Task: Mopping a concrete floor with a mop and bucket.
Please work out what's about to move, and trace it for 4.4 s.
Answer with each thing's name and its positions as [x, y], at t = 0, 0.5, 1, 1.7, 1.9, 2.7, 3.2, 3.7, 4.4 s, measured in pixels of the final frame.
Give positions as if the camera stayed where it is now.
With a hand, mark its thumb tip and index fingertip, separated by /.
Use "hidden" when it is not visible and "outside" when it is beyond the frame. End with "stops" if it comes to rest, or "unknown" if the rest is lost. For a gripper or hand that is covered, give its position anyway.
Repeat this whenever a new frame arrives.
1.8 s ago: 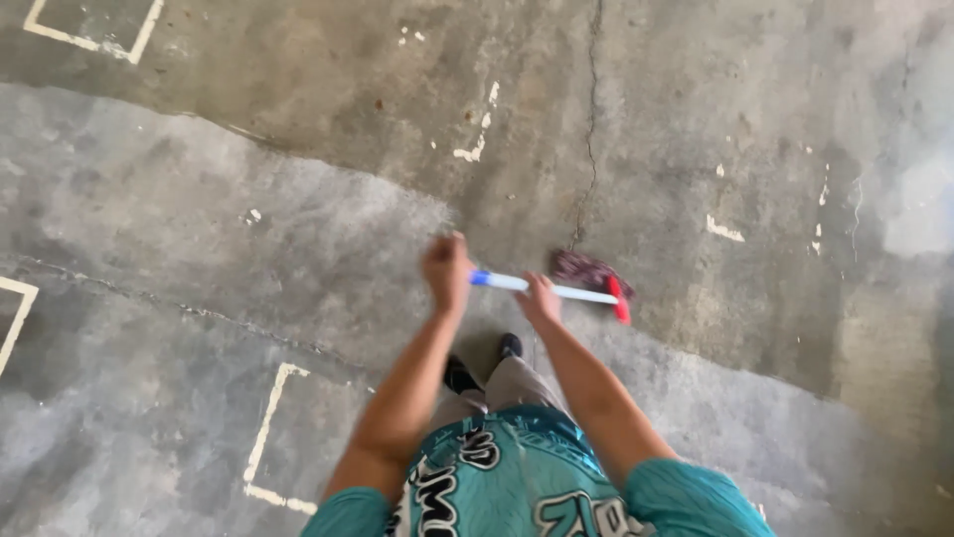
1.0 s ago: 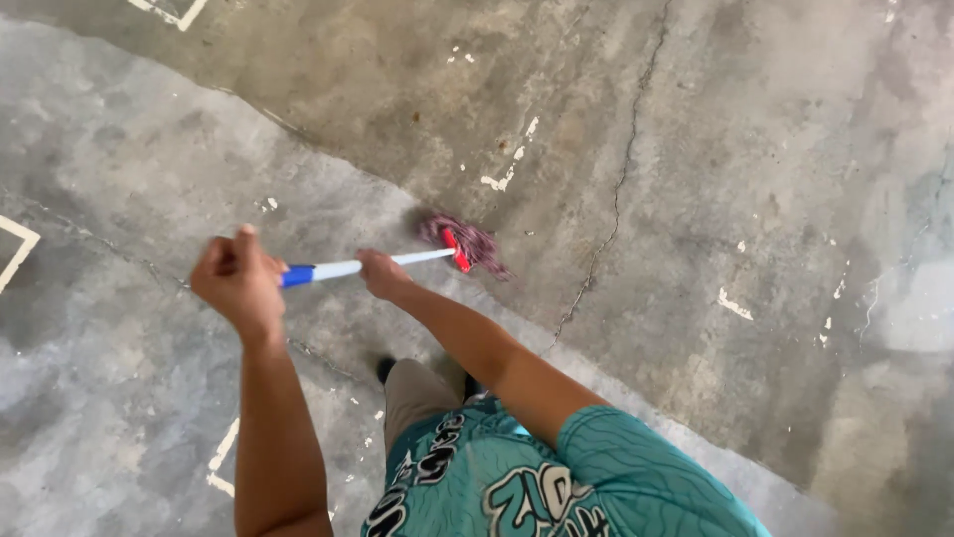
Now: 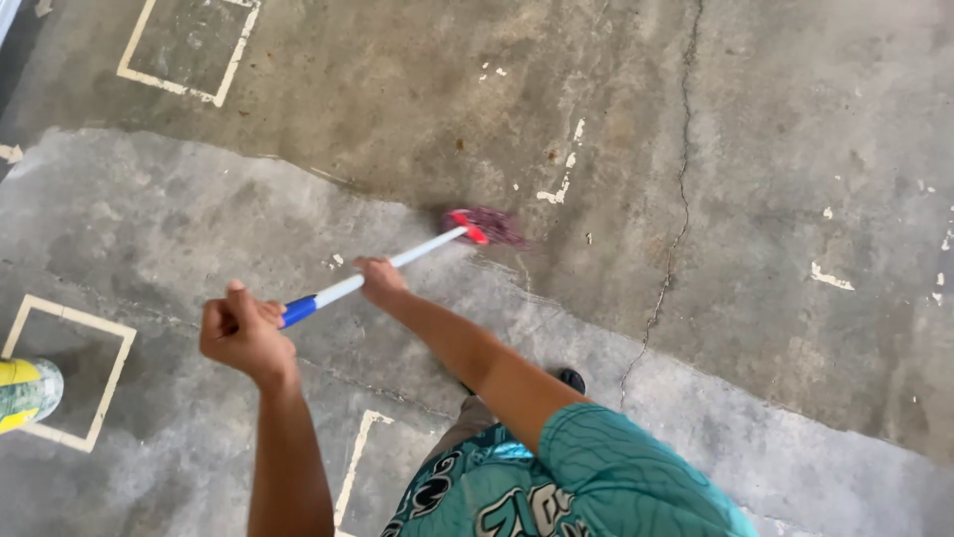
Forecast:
string mop with white and blue handle and red clamp: [385, 265] [517, 307] [400, 287] [555, 344] [546, 355] [542, 368] [373, 326] [281, 297] [273, 261]
left hand: [234, 284]/[250, 315] [405, 244]/[407, 272] [231, 290]/[242, 319] [444, 296]/[450, 322] [428, 333]/[432, 354] [437, 342]/[441, 364] [208, 335]/[216, 362] [88, 268]/[99, 298] [61, 249]/[69, 274]
right hand: [365, 277]/[352, 263] [497, 302]/[492, 288] [378, 295]/[366, 293] [524, 332]/[519, 320] [521, 348]/[511, 338] [520, 352]/[510, 347] [368, 326]/[356, 316] [293, 295]/[282, 291] [285, 274]/[276, 267]

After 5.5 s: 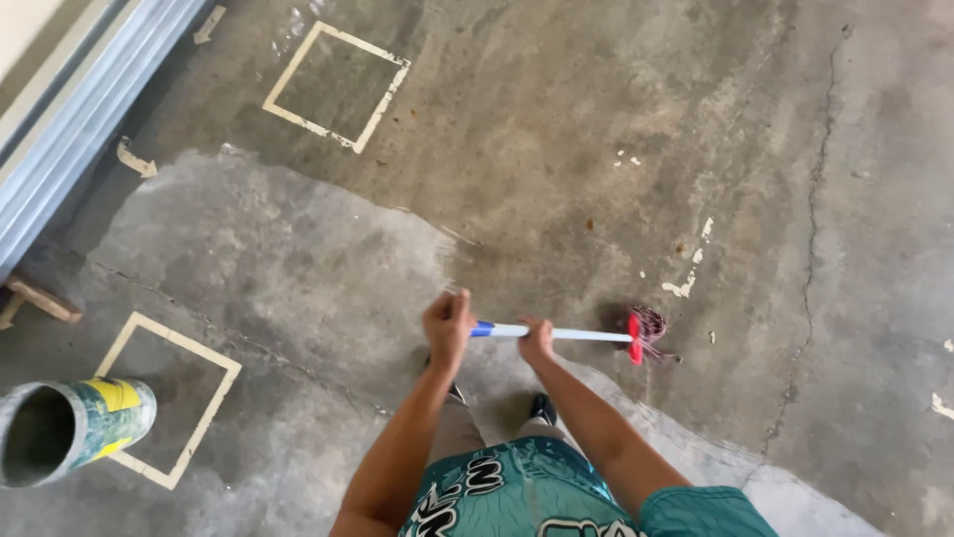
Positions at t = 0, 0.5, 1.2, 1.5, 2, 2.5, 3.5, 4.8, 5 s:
string mop with white and blue handle and red clamp: [549, 333] [358, 236] [429, 272] [296, 225] [474, 273] [324, 240] [408, 281] [280, 197] [304, 194]
left hand: [464, 292]/[460, 315] [218, 191]/[215, 220] [296, 234]/[299, 251] [151, 196]/[154, 230] [378, 205]/[368, 225] [174, 221]/[180, 257] [275, 236]/[275, 253] [121, 169]/[124, 194] [145, 141]/[142, 159]
right hand: [525, 331]/[519, 317] [337, 258]/[344, 248] [417, 287]/[412, 286] [281, 245]/[284, 243] [463, 276]/[463, 271] [305, 262]/[303, 260] [401, 291]/[398, 282] [284, 218]/[276, 215] [304, 211]/[307, 210]

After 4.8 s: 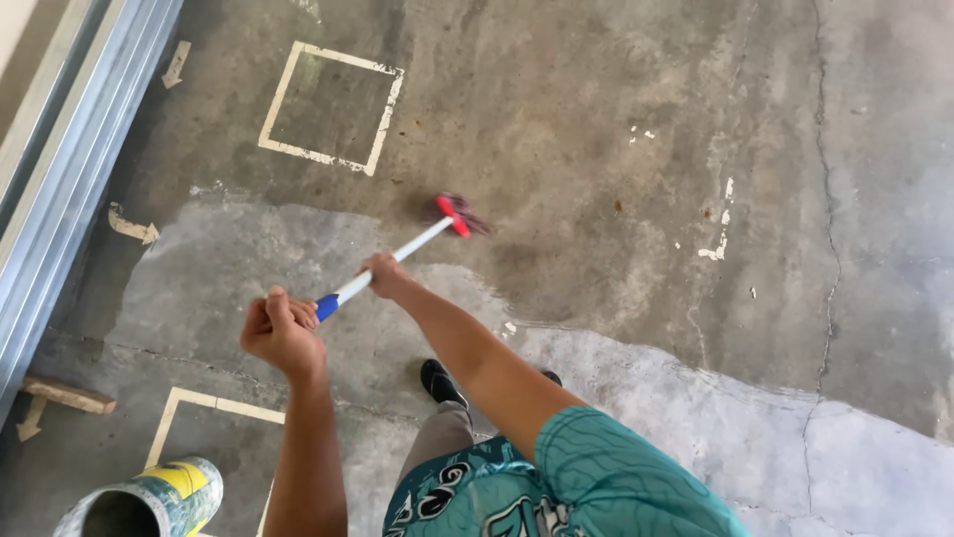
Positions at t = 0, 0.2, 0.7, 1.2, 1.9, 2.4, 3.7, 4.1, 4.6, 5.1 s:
string mop with white and blue handle and red clamp: [388, 263] [411, 254] [541, 302] [344, 302] [422, 313] [342, 298] [339, 278] [351, 271] [482, 298] [339, 302]
left hand: [276, 284]/[289, 311] [292, 248]/[296, 268] [435, 283]/[438, 298] [177, 294]/[188, 334] [276, 312]/[280, 334] [212, 308]/[220, 329] [221, 267]/[226, 284] [230, 259]/[223, 281] [395, 279]/[397, 295] [153, 354]/[166, 373]
right hand: [368, 275]/[358, 274] [386, 264]/[387, 262] [513, 308]/[511, 303] [316, 317]/[304, 313] [404, 323]/[391, 314] [292, 326]/[291, 314] [310, 292]/[306, 273] [317, 288]/[308, 265] [458, 298]/[448, 290] [307, 334]/[292, 331]

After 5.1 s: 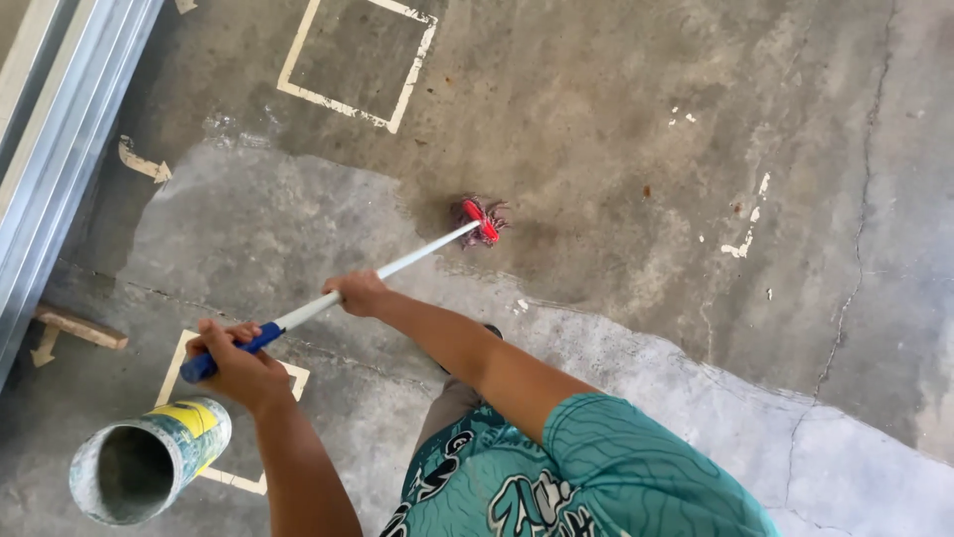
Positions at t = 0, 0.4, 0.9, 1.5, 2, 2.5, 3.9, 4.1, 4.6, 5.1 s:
string mop with white and blue handle and red clamp: [379, 274] [530, 276] [413, 293] [468, 240] [348, 237] [213, 203] [270, 180] [357, 192] [88, 124] [170, 120]
left hand: [203, 320]/[214, 340] [428, 248]/[429, 263] [253, 334]/[262, 347] [364, 212]/[367, 231] [200, 224]/[205, 240] [9, 163]/[7, 182] [43, 119]/[70, 132] [225, 149]/[227, 162] outside outside
right hand: [340, 300]/[325, 296] [498, 279]/[487, 267] [375, 315]/[363, 313] [434, 241]/[430, 239] [334, 248]/[318, 240] [204, 215]/[189, 214] [265, 194]/[264, 194] [361, 203]/[357, 201] [108, 157]/[94, 156] [190, 142]/[197, 142]

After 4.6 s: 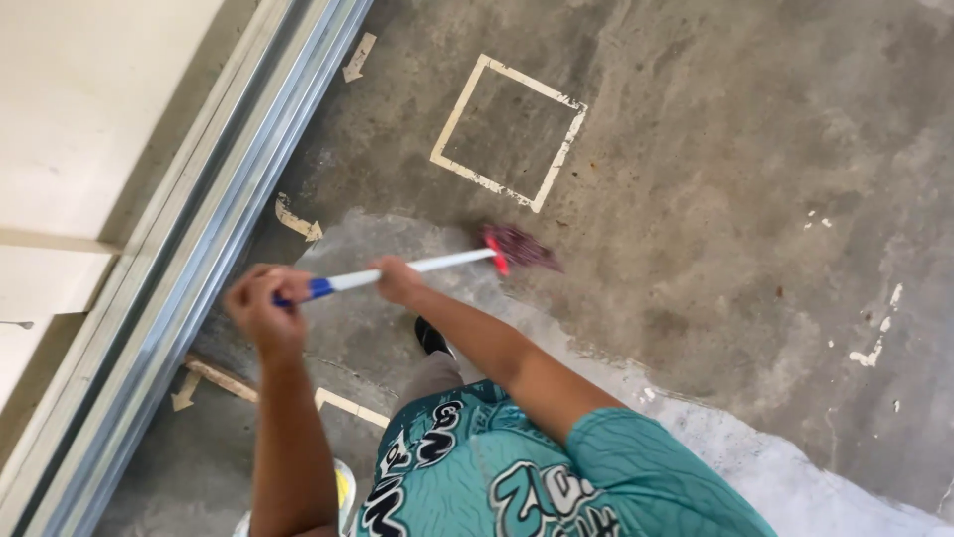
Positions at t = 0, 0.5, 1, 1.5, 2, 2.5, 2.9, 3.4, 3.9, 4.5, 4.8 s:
string mop with white and blue handle and red clamp: [408, 268] [459, 256] [379, 246] [330, 211] [489, 283] [377, 254] [503, 308] [288, 272] [223, 233] [240, 272] [99, 261]
left hand: [281, 276]/[278, 281] [346, 211]/[346, 222] [224, 235]/[225, 246] [184, 160]/[180, 176] [406, 244]/[400, 251] [252, 238]/[251, 265] [433, 268]/[429, 282] [140, 270]/[137, 290] [39, 179]/[32, 190] [60, 251]/[55, 268] outside
right hand: [378, 276]/[366, 274] [430, 254]/[433, 253] [358, 253]/[358, 256] [310, 220]/[295, 213] [472, 283]/[461, 271] [354, 259]/[340, 253] [489, 296]/[480, 286] [296, 277]/[268, 265] [229, 233]/[220, 222] [250, 283]/[233, 272] [99, 281]/[88, 281]

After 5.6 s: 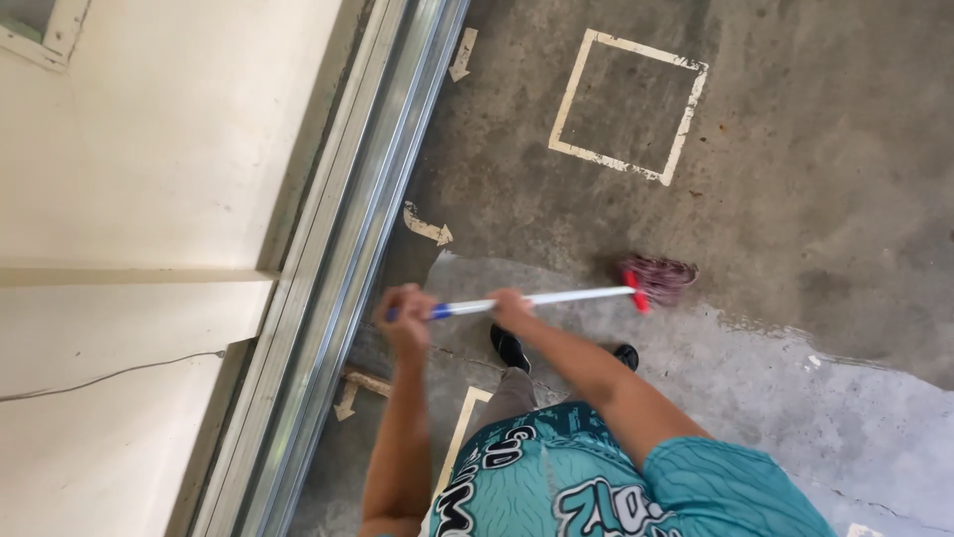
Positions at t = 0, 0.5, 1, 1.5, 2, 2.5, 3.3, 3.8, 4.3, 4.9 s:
string mop with white and blue handle and red clamp: [522, 300] [411, 296] [709, 306] [579, 312] [756, 317] [801, 355] [744, 329] outside [866, 370] outside
left hand: [413, 290]/[411, 300] [251, 310]/[251, 340] [664, 262]/[658, 278] [493, 322]/[488, 340] [715, 270]/[710, 271] [773, 343]/[771, 349] [724, 299]/[715, 324] outside [854, 371]/[858, 395] [941, 337]/[942, 351]
right hand: [494, 309]/[486, 302] [369, 309]/[358, 301] [670, 297]/[662, 281] [526, 316]/[511, 303] [702, 303]/[691, 286] [744, 349]/[747, 332] [657, 311]/[657, 290] [902, 377]/[901, 361] [773, 361]/[765, 341] [891, 349]/[885, 326]

